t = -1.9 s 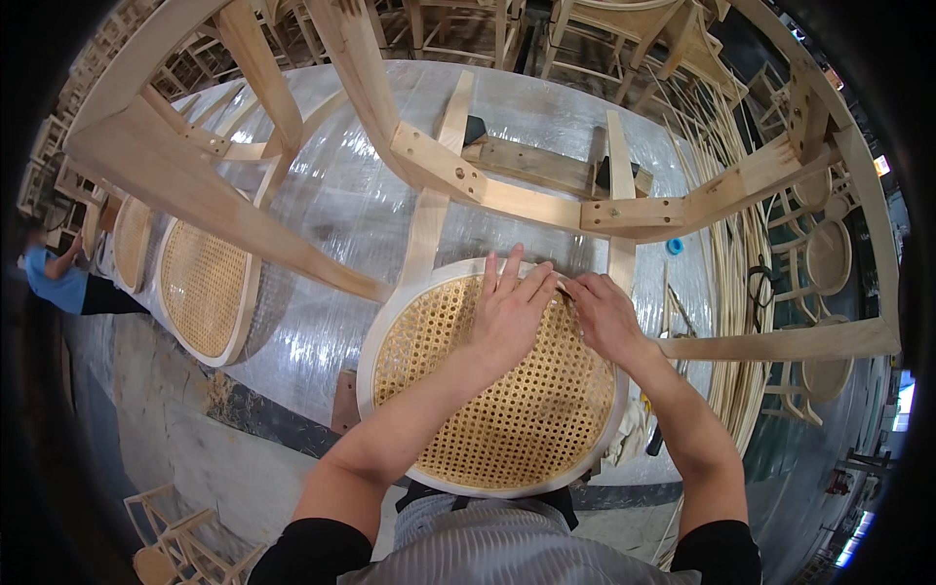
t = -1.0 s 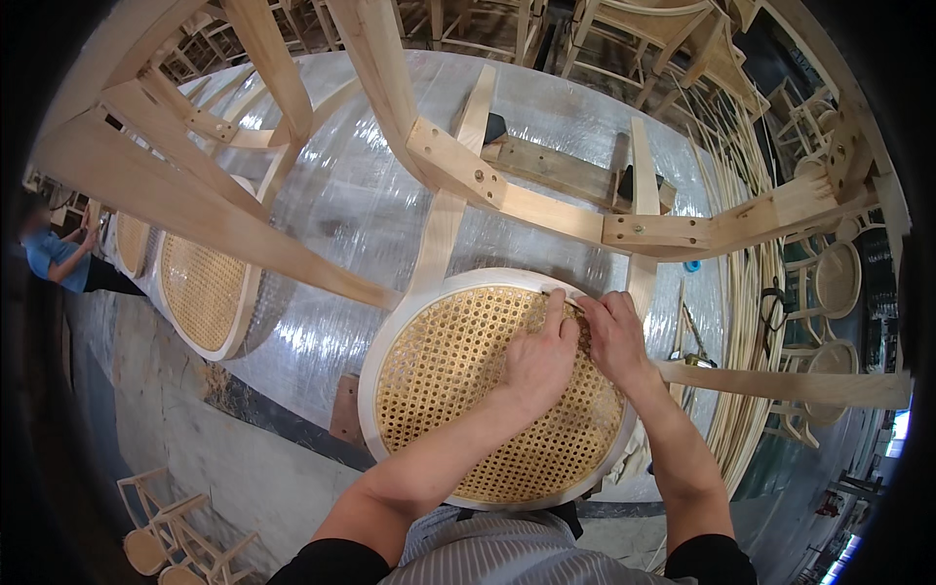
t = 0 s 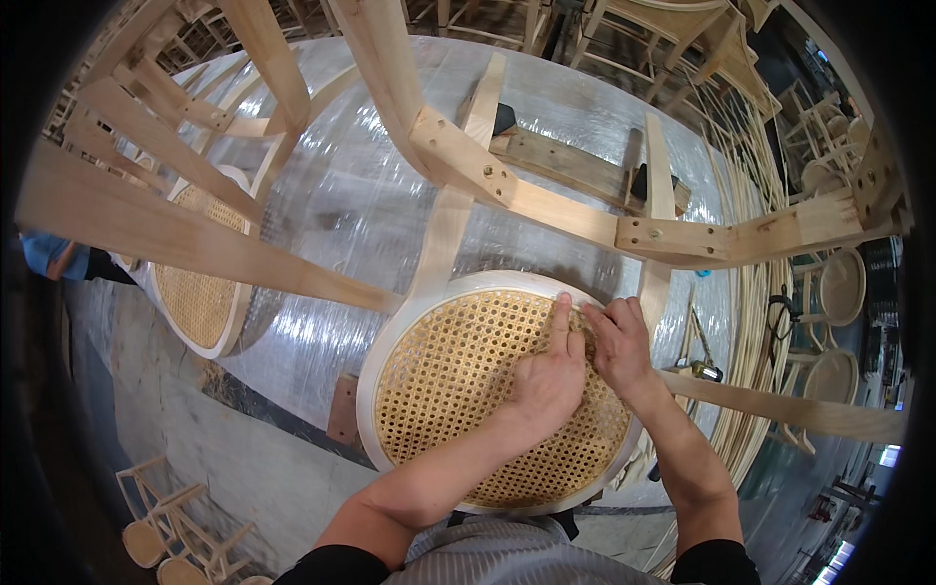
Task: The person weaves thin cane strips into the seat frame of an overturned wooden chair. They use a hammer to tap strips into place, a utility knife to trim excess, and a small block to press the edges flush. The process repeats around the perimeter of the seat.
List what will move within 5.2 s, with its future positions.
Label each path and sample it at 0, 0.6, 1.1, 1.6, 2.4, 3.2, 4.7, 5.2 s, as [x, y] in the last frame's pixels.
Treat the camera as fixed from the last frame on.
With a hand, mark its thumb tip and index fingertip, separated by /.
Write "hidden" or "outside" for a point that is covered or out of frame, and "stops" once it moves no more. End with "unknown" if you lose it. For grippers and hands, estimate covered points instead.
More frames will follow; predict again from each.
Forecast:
thin cane strip: [576, 307] [575, 306] [583, 308] [579, 307] [569, 303] [569, 304] [590, 296] [595, 302]
left hand: [561, 370]/[559, 348] [563, 363]/[562, 341] [571, 360]/[569, 337] [568, 362]/[565, 342] [538, 288]/[535, 272] [550, 294]/[522, 292] [552, 271]/[533, 279] [556, 274]/[540, 275]
right hand: [602, 331]/[586, 305] [594, 318]/[588, 308] [599, 319]/[594, 306] [595, 320]/[590, 307] [591, 328]/[578, 305] [580, 317]/[589, 313] [598, 314]/[600, 305] [601, 317]/[603, 306]

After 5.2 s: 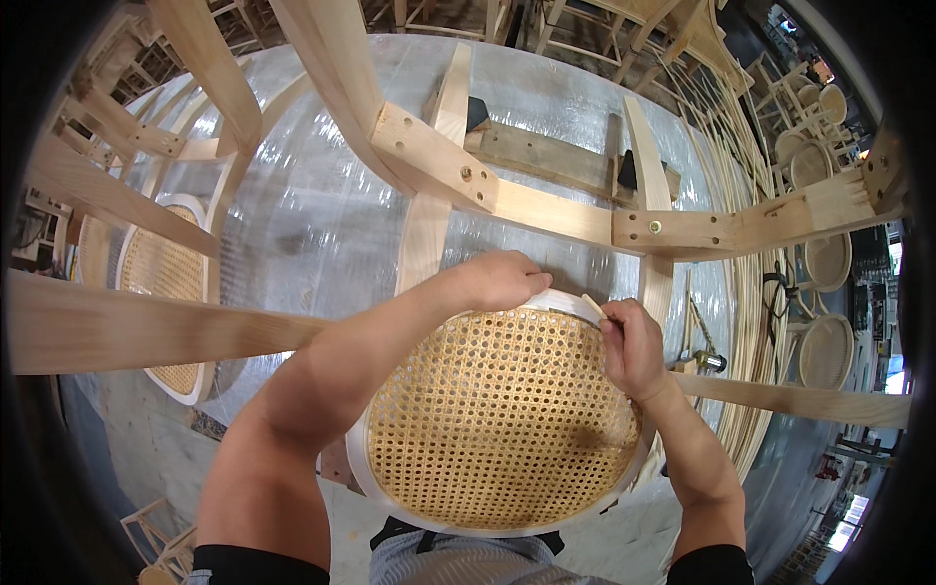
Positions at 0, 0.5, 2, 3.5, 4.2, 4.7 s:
thin cane strip: [595, 307] [585, 306] [597, 307] [648, 327] [655, 340] [656, 340]
yellow utility knife: hidden hidden [692, 387] [685, 370] [681, 311] [684, 310]
left hand: [549, 280]/[530, 282] [552, 280]/[548, 283] [576, 276]/[582, 268] [644, 295]/[657, 293] [663, 303]/[676, 301] [663, 303]/[676, 300]
right hand: [603, 323]/[605, 311] [595, 322]/[599, 312] [692, 399]/[701, 386] [710, 432]/[725, 385] [706, 355]/[709, 308] [710, 352]/[713, 305]

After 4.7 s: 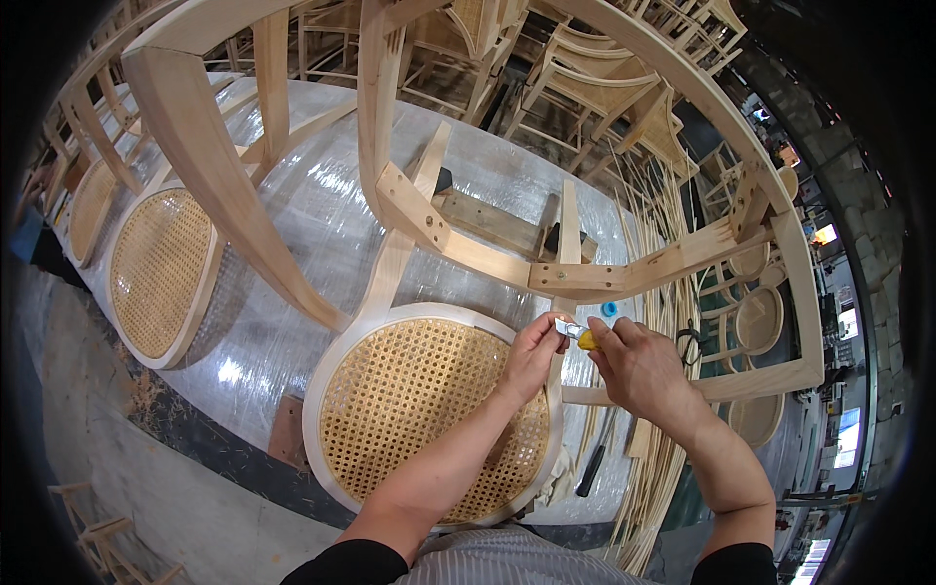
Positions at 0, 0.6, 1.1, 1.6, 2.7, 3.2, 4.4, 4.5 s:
thin cane strip: [557, 354] [563, 345] [559, 341] [559, 340] [561, 339] [559, 341] [526, 344] [517, 337]
yellow utility knife: [585, 339] [596, 321] [590, 340] [591, 340] [592, 325] [586, 338] [586, 471] [608, 469]
left hand: [562, 326]/[573, 325] [572, 325]/[580, 332] [568, 323]/[575, 327] [568, 325]/[577, 324] [564, 321]/[573, 326] [564, 324]/[572, 324] [511, 297]/[524, 315] [500, 295]/[516, 312]
right hand: [597, 357]/[599, 323] [605, 336]/[613, 309] [600, 358]/[605, 326] [600, 358]/[605, 327] [601, 344]/[607, 314] [596, 357]/[600, 325] [584, 482]/[589, 448] [599, 482]/[610, 455]

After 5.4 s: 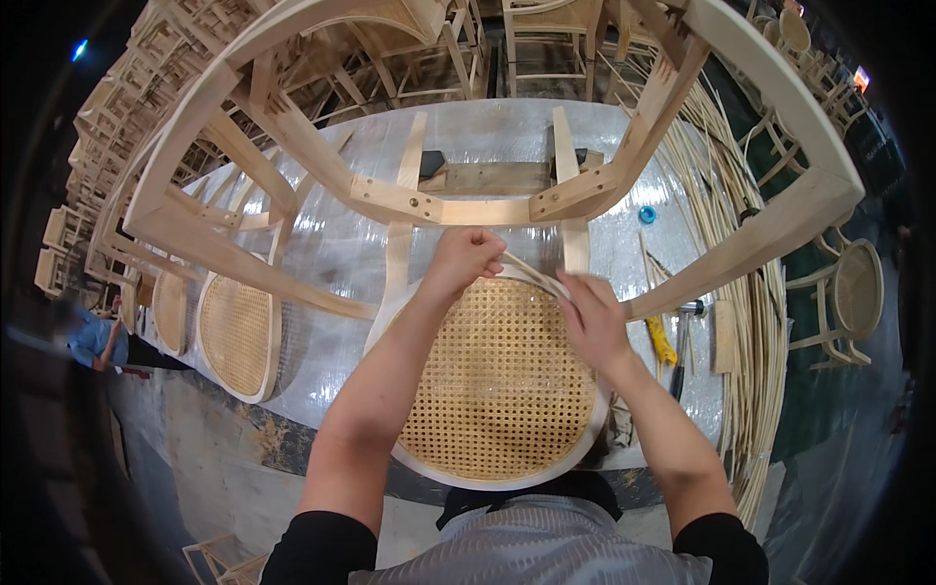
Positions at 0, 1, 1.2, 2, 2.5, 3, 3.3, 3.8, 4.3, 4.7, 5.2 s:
thin cane strip: [532, 272] [513, 277] [520, 278] stops
hammer with black grip: [683, 351] [683, 351] [683, 351] [683, 351] [683, 351] [683, 351] [686, 354] [689, 370] [533, 349] [552, 330] [557, 324]
left hand: [504, 241]/[504, 249] [507, 266]/[500, 270] [512, 273]/[503, 275] [514, 274]/[518, 277] [514, 282]/[515, 284] [496, 280]/[493, 278] [499, 279]/[495, 273] [495, 287]/[505, 275] [513, 286]/[531, 285] [513, 288]/[527, 275] [509, 317]/[513, 289]
right hand: [568, 300]/[565, 278] [543, 299]/[524, 277] [546, 293]/[524, 275] [535, 288]/[523, 276] [540, 290]/[522, 278] [506, 330]/[501, 307] [672, 400]/[682, 392] [682, 400]/[687, 399] [541, 398]/[547, 384] [544, 374]/[552, 365] [558, 366]/[558, 362]

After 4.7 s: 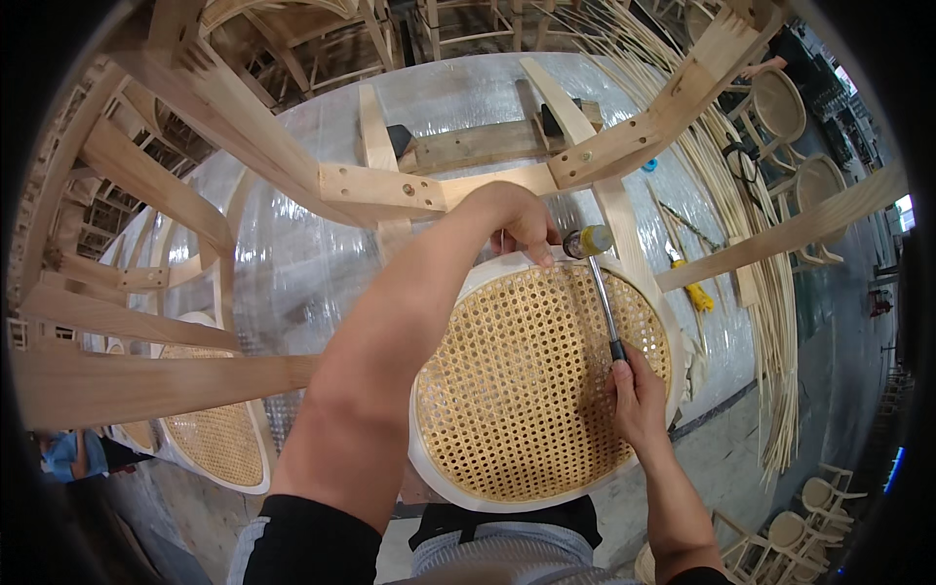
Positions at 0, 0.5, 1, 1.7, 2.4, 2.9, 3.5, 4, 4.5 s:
thin cane strip: [570, 263] [570, 263] [570, 263] [570, 263] [570, 263] [570, 263] [545, 263] [546, 264] [553, 248]
hammer with black grip: [607, 310] [608, 301] [609, 290] [726, 373] [681, 292] stops
left hand: [547, 271]/[549, 251] [555, 307]/[551, 272] [569, 314]/[553, 293] [564, 305]/[545, 272] [592, 327]/[581, 295] [553, 331]/[544, 312] [525, 253]/[505, 260] [537, 261]/[515, 262] [512, 250]/[507, 259]
right hand: [616, 362]/[614, 347] [625, 348]/[617, 342] [637, 334]/[626, 321] [728, 396]/[726, 384] [658, 317]/[655, 299] [564, 263]/[552, 255] [566, 265]/[567, 254] [562, 269]/[571, 266] [569, 260]/[573, 252]

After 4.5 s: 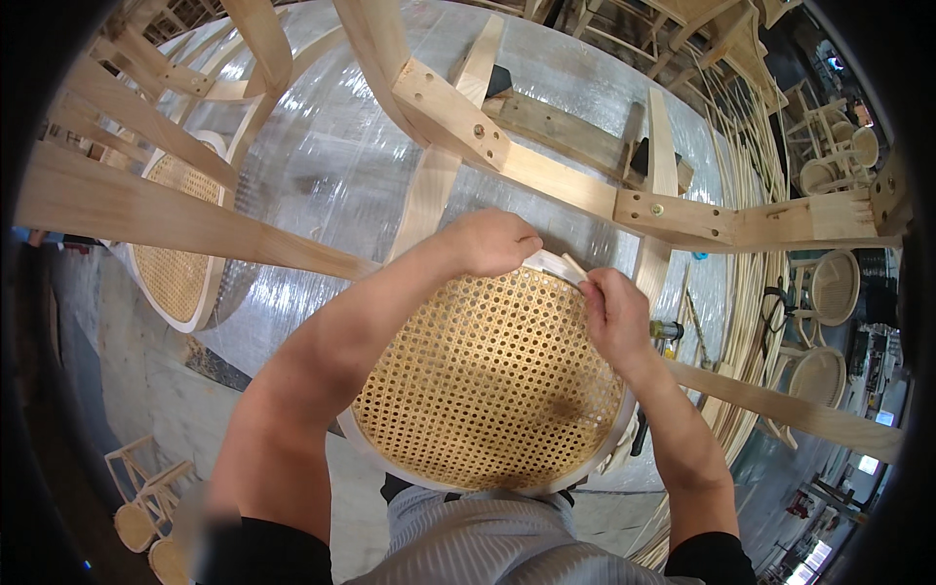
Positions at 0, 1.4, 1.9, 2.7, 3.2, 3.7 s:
left hand: [538, 244]/[527, 248] [559, 245]/[563, 242] [562, 245]/[552, 247] [503, 249]/[541, 257] stops
right hand: [582, 287]/[591, 283] [702, 397]/[708, 393] [702, 403]/[723, 393] [605, 338]/[605, 321] [612, 328]/[614, 313] [616, 328]/[638, 307]

